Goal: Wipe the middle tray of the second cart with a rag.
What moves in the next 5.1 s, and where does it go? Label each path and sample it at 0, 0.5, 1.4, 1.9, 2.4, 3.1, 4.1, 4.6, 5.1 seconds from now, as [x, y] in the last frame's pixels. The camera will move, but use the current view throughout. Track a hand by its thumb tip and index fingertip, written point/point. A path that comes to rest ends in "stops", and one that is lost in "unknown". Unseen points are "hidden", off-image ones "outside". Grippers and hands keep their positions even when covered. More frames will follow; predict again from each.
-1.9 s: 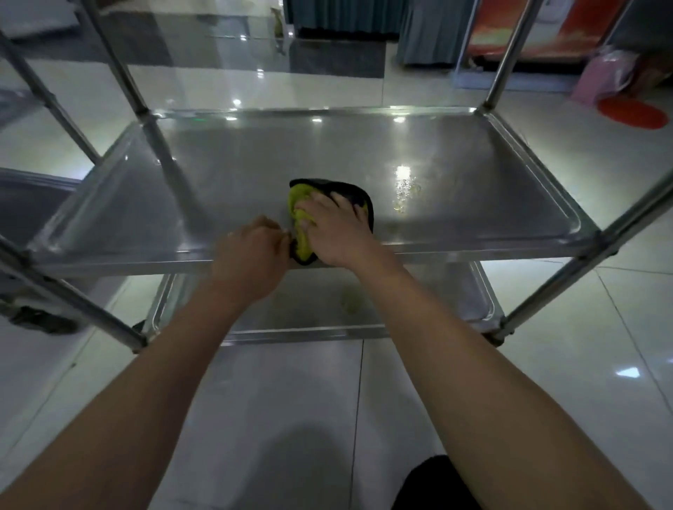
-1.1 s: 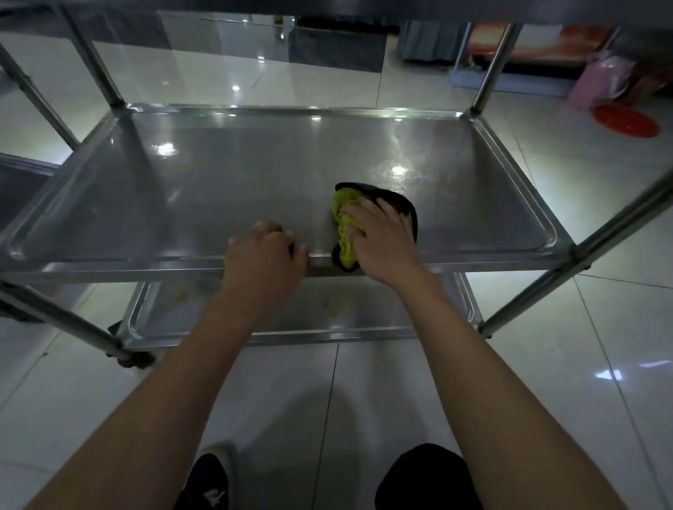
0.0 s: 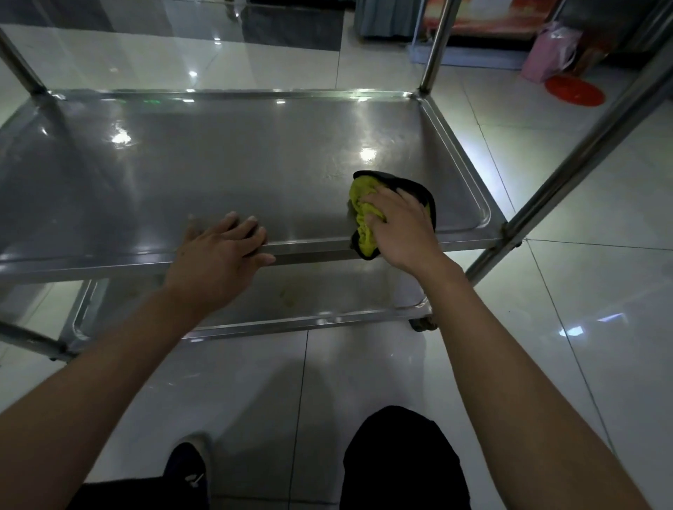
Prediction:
yellow-green and black rag: [385, 209] [440, 212] [252, 199] [401, 190] [432, 184] [256, 182] [430, 162] [279, 170] [416, 175]
left hand: [269, 255]/[257, 242] [266, 238]/[260, 245] [204, 222]/[199, 234] [319, 216]/[313, 216] [320, 222]/[319, 217] [230, 220]/[224, 212] [317, 193]/[307, 196] [260, 217]/[254, 218] [327, 248]/[312, 253]
right hand: [370, 211]/[362, 193] [426, 213]/[418, 196] [231, 195]/[220, 182] [382, 186]/[375, 171] [412, 181]/[405, 165] [237, 185]/[225, 172] [412, 159]/[409, 146] [258, 175]/[252, 160] [401, 171]/[397, 156]

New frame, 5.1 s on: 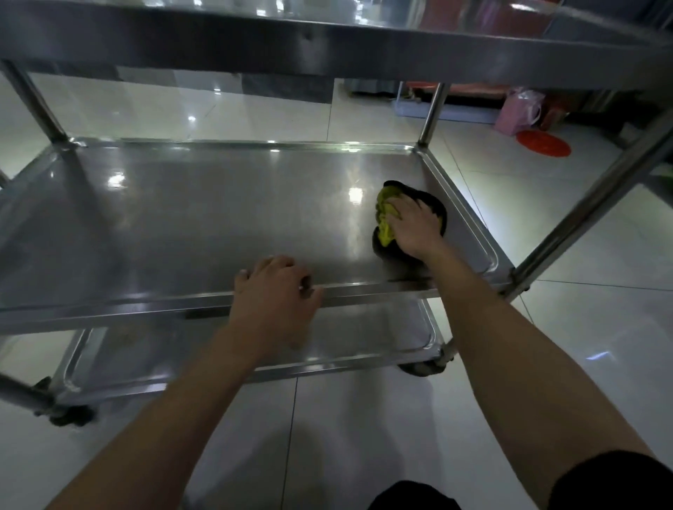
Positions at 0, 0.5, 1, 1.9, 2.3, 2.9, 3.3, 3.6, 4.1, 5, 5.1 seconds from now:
yellow-green and black rag: [405, 218] [402, 272] [469, 273] [354, 298] [238, 303] [107, 290] [65, 315] [66, 381] [112, 415] [183, 361] [182, 360]
left hand: [322, 287]/[307, 292] [364, 305]/[359, 307] [377, 312]/[372, 313] [259, 325]/[260, 325] [112, 357]/[131, 333] [36, 351]/[46, 300] [26, 377]/[38, 325] [14, 428]/[40, 399] [37, 437]/[59, 415] [87, 402]/[98, 379] [83, 398]/[92, 377]
right hand: [390, 214]/[387, 201] [386, 274]/[376, 256] [461, 274]/[452, 253] [330, 313]/[331, 283] [208, 319]/[211, 290] [71, 301]/[85, 270] [76, 331]/[51, 307] [86, 397]/[61, 379] [132, 401]/[121, 385] [172, 368]/[186, 341] [168, 366]/[181, 341]

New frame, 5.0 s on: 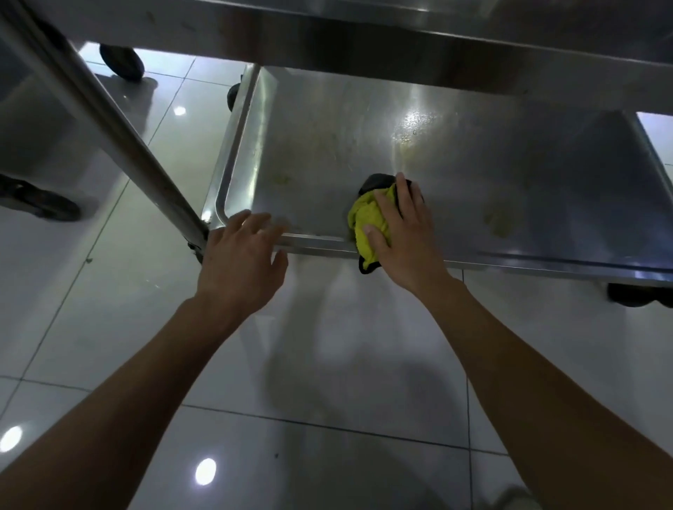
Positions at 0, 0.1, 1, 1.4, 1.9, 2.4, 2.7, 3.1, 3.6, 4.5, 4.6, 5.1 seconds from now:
yellow-green and black rag: [379, 218] [375, 217] [256, 200] [347, 203] [468, 211] [349, 189] [267, 177] [292, 172] [476, 193] [336, 155] [318, 152] [303, 147]
left hand: [281, 252]/[284, 226] [272, 247]/[273, 224] [241, 259]/[239, 243] [309, 248]/[306, 228] [371, 254]/[369, 240] [268, 236]/[272, 226] [253, 246]/[263, 230] [271, 230]/[274, 226] [392, 224]/[386, 215] [293, 212]/[289, 196] [289, 210]/[285, 198] [294, 215]/[288, 199]
right hand: [369, 224]/[378, 192] [360, 222]/[368, 193] [237, 209]/[236, 184] [333, 212]/[336, 183] [455, 215]/[462, 188] [330, 202]/[335, 168] [248, 180]/[243, 154] [276, 175]/[271, 152] [464, 191]/[470, 169] [317, 157]/[319, 137] [297, 153]/[299, 134] [288, 150]/[284, 131]

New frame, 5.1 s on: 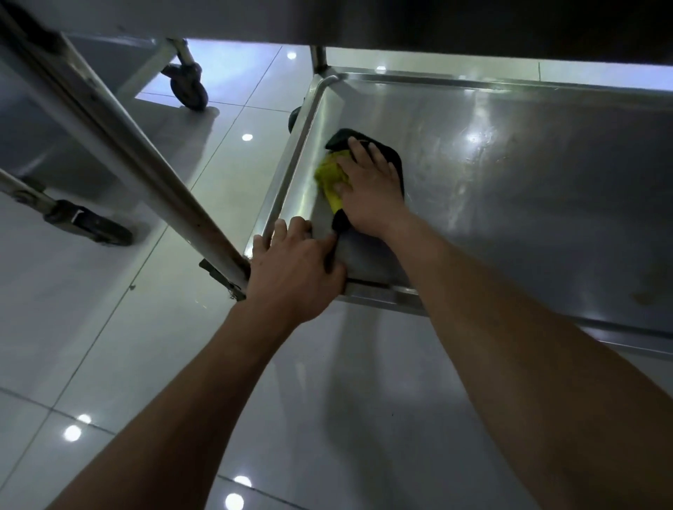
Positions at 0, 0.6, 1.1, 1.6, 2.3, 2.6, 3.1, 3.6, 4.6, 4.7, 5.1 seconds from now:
yellow-green and black rag: [355, 177] [563, 218] [595, 281] [598, 287] [616, 324] outside outside outside [623, 337] [614, 336] [643, 353]
left hand: [338, 259]/[333, 237] [504, 299]/[483, 292] [522, 302]/[480, 283] [555, 365]/[549, 332] [571, 396]/[566, 374] [642, 385]/[628, 373] outside outside [572, 439]/[553, 361] [573, 440]/[548, 345] [604, 419]/[593, 329]
right hand: [337, 179]/[334, 158] [544, 220]/[545, 195] [575, 292]/[573, 254] [583, 300]/[574, 262] [602, 336]/[582, 295] [664, 337]/[642, 298] outside outside [581, 368]/[590, 306] [577, 359]/[581, 303] [616, 370]/[605, 319]

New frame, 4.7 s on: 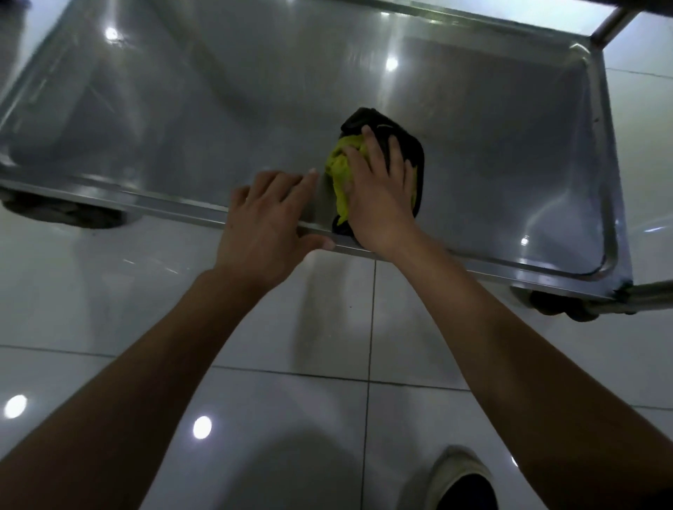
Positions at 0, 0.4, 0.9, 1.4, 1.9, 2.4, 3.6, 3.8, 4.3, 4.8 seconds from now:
yellow-green and black rag: [372, 169] [382, 174] [477, 187] [614, 205] [486, 162] [351, 123] [548, 144] [475, 123] [329, 124] [553, 200]
left hand: [329, 244]/[307, 174] [351, 226]/[335, 154] [401, 225]/[421, 173] [455, 215]/[447, 206] [353, 173]/[349, 173] [324, 187]/[327, 177] [434, 188]/[430, 177] [374, 174]/[372, 162] [294, 183]/[296, 182] [307, 194]/[296, 190]
right hand: [348, 193]/[348, 146] [363, 190]/[358, 153] [463, 201]/[459, 171] [601, 222]/[603, 183] [465, 171]/[463, 134] [334, 138]/[324, 106] [525, 144]/[534, 114] [455, 129]/[459, 98] [310, 139]/[307, 111] [545, 218]/[543, 187]

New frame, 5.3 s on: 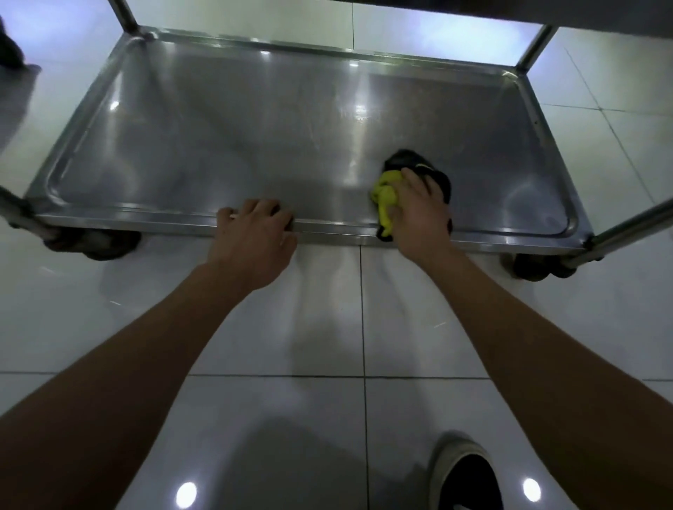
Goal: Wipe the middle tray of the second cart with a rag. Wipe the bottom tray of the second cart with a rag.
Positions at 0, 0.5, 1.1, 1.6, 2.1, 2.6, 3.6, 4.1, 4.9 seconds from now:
yellow-green and black rag: [407, 192] [339, 206] [540, 258] hidden hidden hidden hidden hidden outside
left hand: [292, 232]/[287, 221] [302, 236]/[303, 215] [472, 236]/[468, 219] unknown
right hand: [392, 201]/[389, 180] [333, 228]/[325, 198] [559, 280]/[542, 246] unknown

